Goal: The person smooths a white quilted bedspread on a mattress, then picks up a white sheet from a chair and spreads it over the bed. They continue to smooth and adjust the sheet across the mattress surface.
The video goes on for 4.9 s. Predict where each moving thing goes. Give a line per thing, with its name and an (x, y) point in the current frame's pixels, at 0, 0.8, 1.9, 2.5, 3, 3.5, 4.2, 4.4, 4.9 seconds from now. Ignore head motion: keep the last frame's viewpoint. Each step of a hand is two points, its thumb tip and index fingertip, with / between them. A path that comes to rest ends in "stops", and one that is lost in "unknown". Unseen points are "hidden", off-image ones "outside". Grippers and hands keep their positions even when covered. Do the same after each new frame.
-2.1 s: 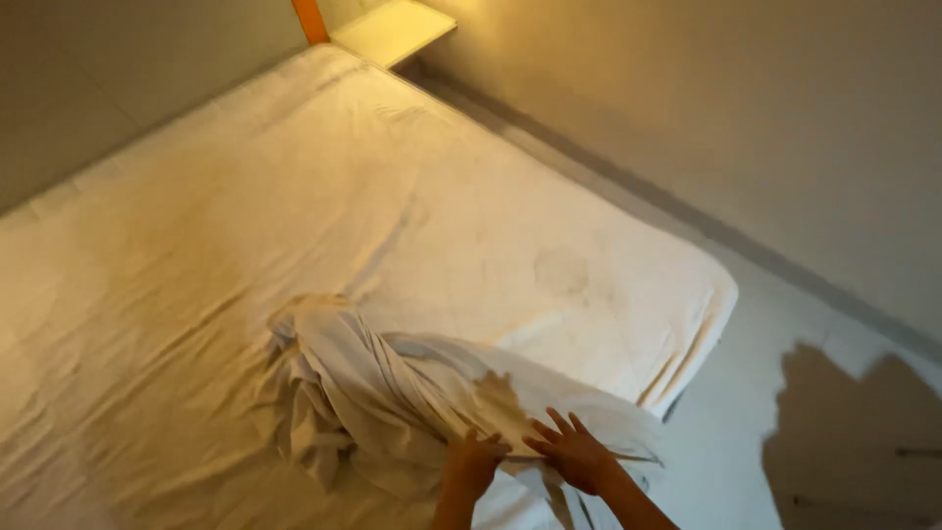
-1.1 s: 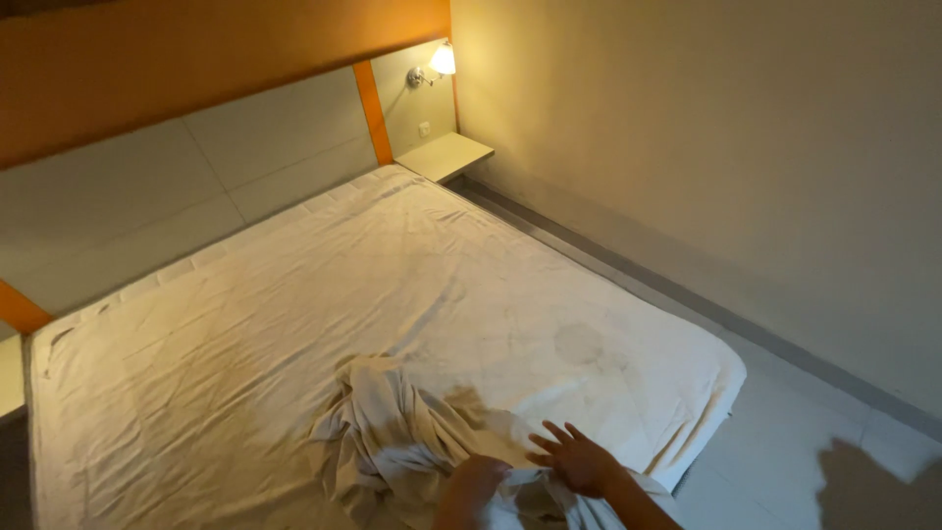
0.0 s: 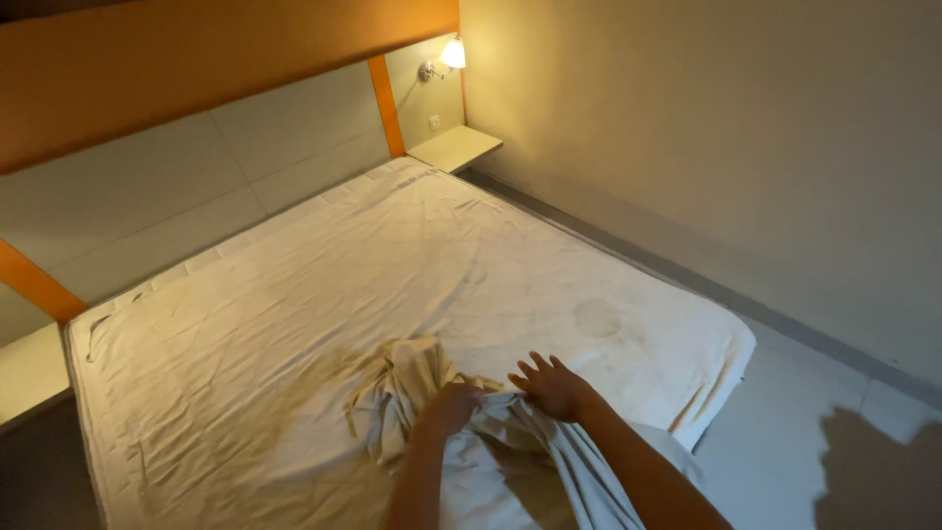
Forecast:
crumpled white bed sheet: (493, 449) (433, 457) (431, 489) (477, 493) (455, 472) (436, 463) (382, 449) (407, 469) (564, 451)
left hand: (474, 400)/(477, 401) (349, 413)/(353, 419) (338, 462)/(340, 448) (493, 420)/(493, 408) (532, 421)/(530, 403) (504, 430)/(499, 409) (440, 415)/(428, 397) (439, 423)/(420, 405) (441, 448)/(411, 438)
right hand: (524, 399)/(511, 374) (400, 398)/(387, 377) (408, 411)/(404, 392) (606, 399)/(599, 375) (638, 406)/(627, 380) (614, 396)/(598, 367) (528, 352)/(511, 330) (506, 360)/(485, 341) (478, 392)/(449, 377)

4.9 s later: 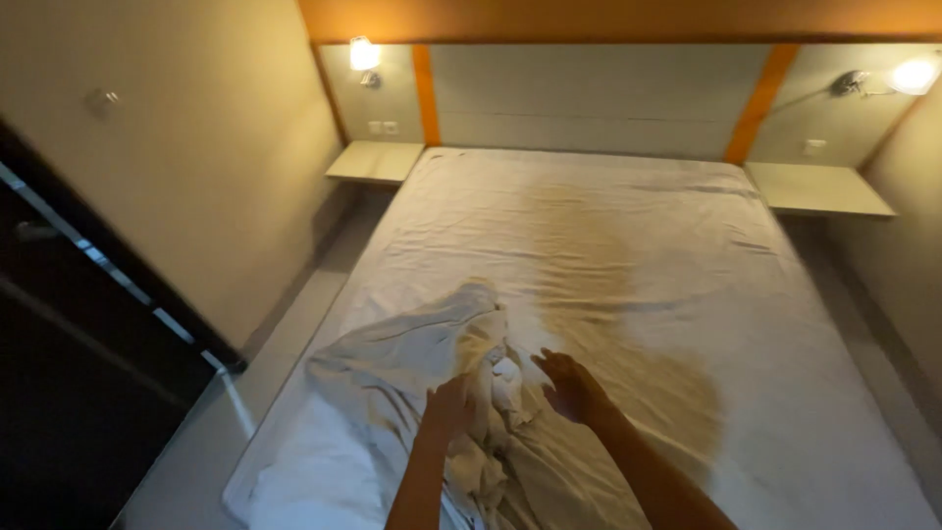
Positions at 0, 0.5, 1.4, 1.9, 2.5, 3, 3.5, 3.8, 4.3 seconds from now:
crumpled white bed sheet: (471, 412) (471, 412) (471, 412) (471, 412) (471, 412) (427, 410) (411, 412) (419, 420) (426, 437)
left hand: (481, 388)/(474, 362) (450, 402)/(441, 376) (443, 445)/(426, 423) (446, 499)/(424, 477) (447, 496)/(427, 477) (475, 513)/(454, 497) (482, 508)/(445, 491) (478, 515)/(452, 498) outside
right hand: (545, 389)/(535, 356) (533, 382)/(521, 351) (541, 396)/(524, 368) (531, 431)/(511, 406) (507, 442)/(482, 427) (499, 473)/(471, 461) (480, 487)/(454, 475) (483, 482)/(459, 478) (527, 512)/(508, 507)

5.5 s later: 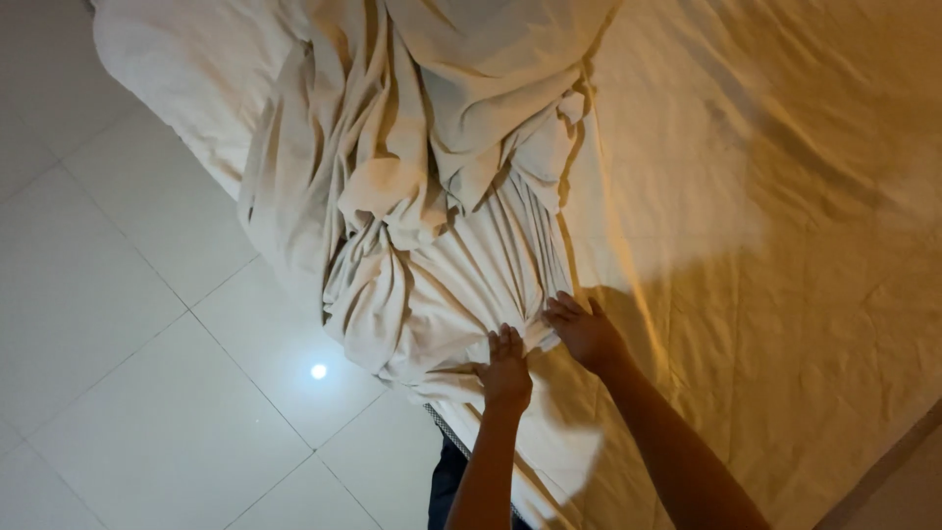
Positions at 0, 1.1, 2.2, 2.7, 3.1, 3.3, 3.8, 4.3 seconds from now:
crumpled white bed sheet: (419, 184) (449, 204) (454, 242) (433, 238) (423, 228) (414, 226) (435, 233) (462, 214)
left hand: (526, 358)/(515, 330) (575, 370)/(563, 336) (560, 407)/(544, 379) (615, 388)/(595, 359) (660, 387)/(643, 360) (651, 398)/(626, 366) (518, 387)/(491, 349) (464, 351)/(440, 316)
right hand: (564, 331)/(549, 316) (618, 342)/(603, 328) (600, 385)/(585, 358) (666, 360)/(642, 337) (718, 360)/(690, 335) (691, 365)/(669, 335) (560, 362)/(547, 331) (504, 348)/(493, 315)

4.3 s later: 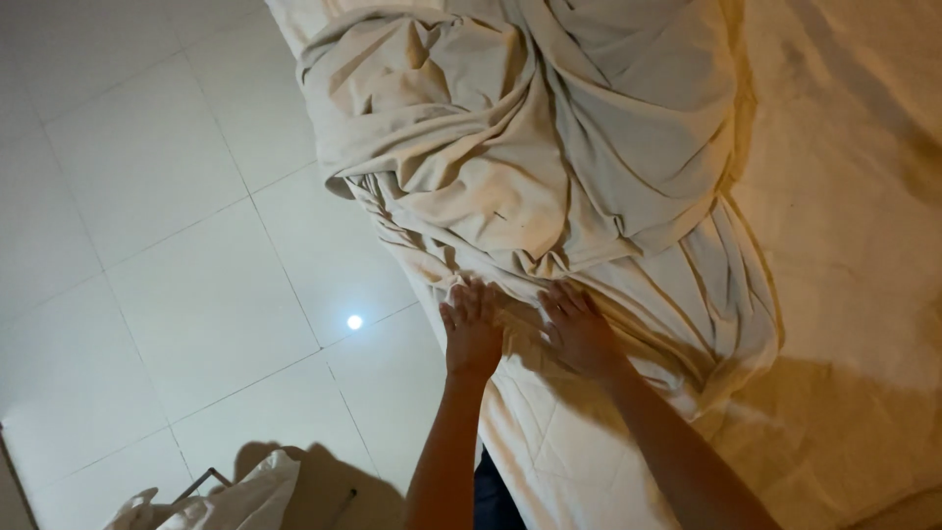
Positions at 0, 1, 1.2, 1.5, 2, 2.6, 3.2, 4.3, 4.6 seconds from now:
crumpled white bed sheet: (537, 177) (518, 171) (504, 162) (496, 164) (480, 193) (512, 208) (513, 245) (506, 312) (515, 350)
left hand: (503, 325)/(486, 283) (486, 343)/(485, 315) (483, 360)/(485, 332) (486, 385)/(488, 355) (512, 444)/(511, 414) (516, 482)/(516, 448) (516, 507)/(514, 473) outside/(508, 509) outside/(488, 503)
right hand: (548, 329)/(543, 293) (565, 349)/(544, 325) (572, 361)/(548, 338) (581, 381)/(555, 358) (602, 440)/(580, 416) (609, 478)/(585, 449) (606, 513)/(587, 485) outside/(606, 518) outside/(608, 527)

